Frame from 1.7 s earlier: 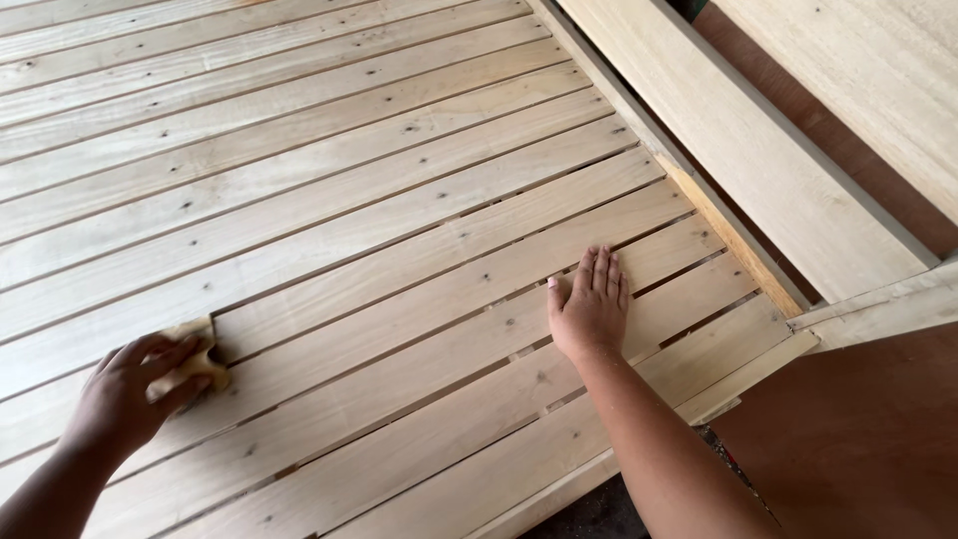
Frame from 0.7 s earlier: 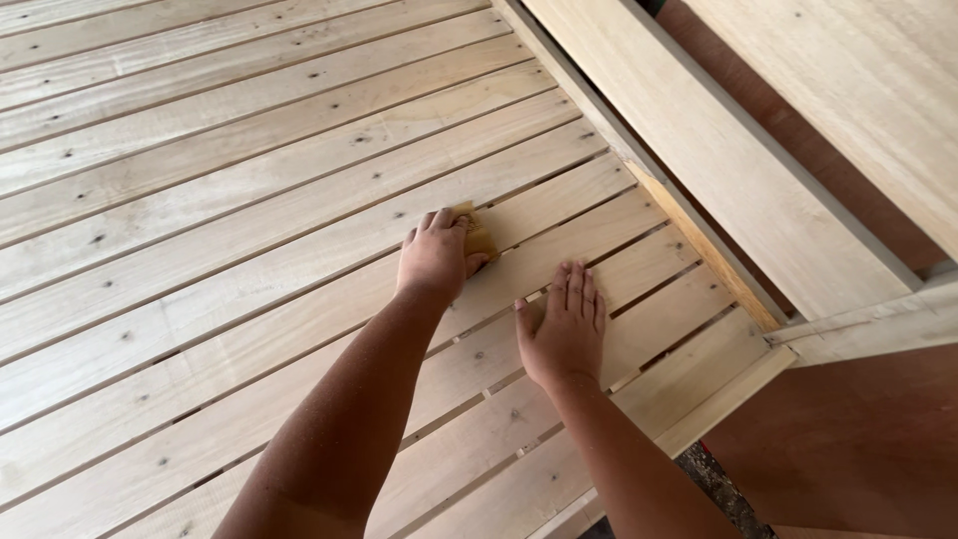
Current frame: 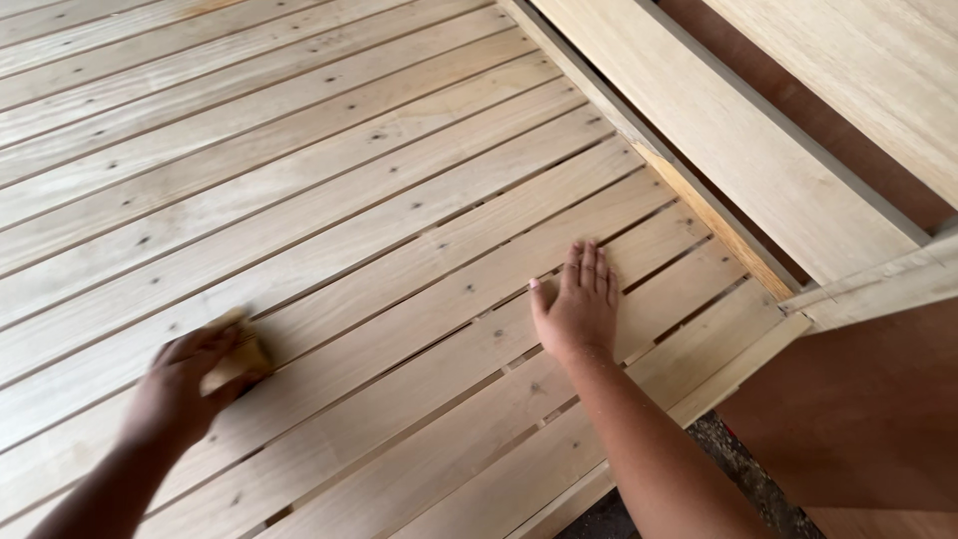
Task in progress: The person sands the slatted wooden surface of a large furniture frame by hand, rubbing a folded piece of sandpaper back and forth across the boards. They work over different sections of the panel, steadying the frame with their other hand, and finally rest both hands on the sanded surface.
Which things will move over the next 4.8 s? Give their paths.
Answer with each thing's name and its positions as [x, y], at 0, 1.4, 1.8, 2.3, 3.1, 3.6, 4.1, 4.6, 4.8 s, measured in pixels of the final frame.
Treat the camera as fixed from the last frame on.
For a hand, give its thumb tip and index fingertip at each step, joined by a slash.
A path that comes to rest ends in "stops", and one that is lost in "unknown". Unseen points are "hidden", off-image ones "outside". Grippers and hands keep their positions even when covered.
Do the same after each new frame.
folded yellow sandpaper: [235, 350] [472, 227] [269, 326] [265, 395] [242, 402] [466, 281] [636, 193] [556, 233] [466, 275]
left hand: [255, 379]/[245, 330] [485, 252]/[471, 212] [289, 349]/[279, 305] [284, 422]/[275, 375] [267, 432]/[261, 391] [481, 312]/[462, 265] [646, 221]/[623, 192] [568, 260]/[551, 219] [480, 306]/[467, 258]
right hand: [536, 280]/[582, 240] [535, 284]/[576, 247] [542, 280]/[582, 244] [541, 283]/[584, 245] [541, 286]/[585, 248] [570, 293]/[592, 255] [607, 288]/[635, 255] [600, 283]/[630, 254] [568, 301]/[606, 267]

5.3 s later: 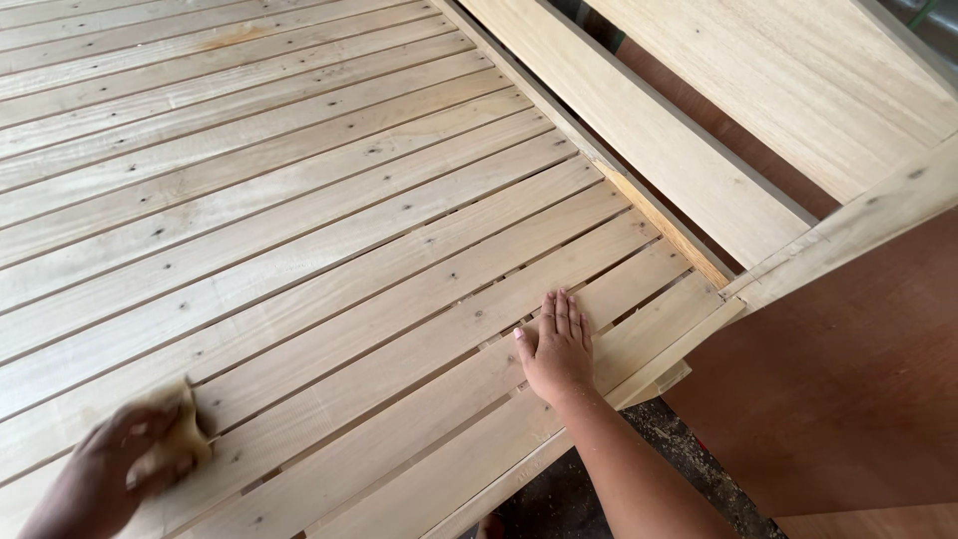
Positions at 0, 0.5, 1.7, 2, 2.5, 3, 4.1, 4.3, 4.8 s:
folded yellow sandpaper: [169, 431] [440, 347] [558, 264] [501, 292] outside [11, 520] outside outside outside
left hand: [210, 454]/[208, 403] [449, 380]/[449, 327] [579, 293]/[583, 264] [512, 319]/[517, 288] [37, 506]/[13, 460] [85, 532]/[79, 476] outside outside outside
right hand: [518, 328]/[553, 288] [495, 316]/[527, 275] [592, 284]/[597, 258] [528, 272]/[536, 244] [302, 338]/[312, 294] [234, 396]/[246, 341] [97, 495]/[119, 425] outside/[55, 479] outside

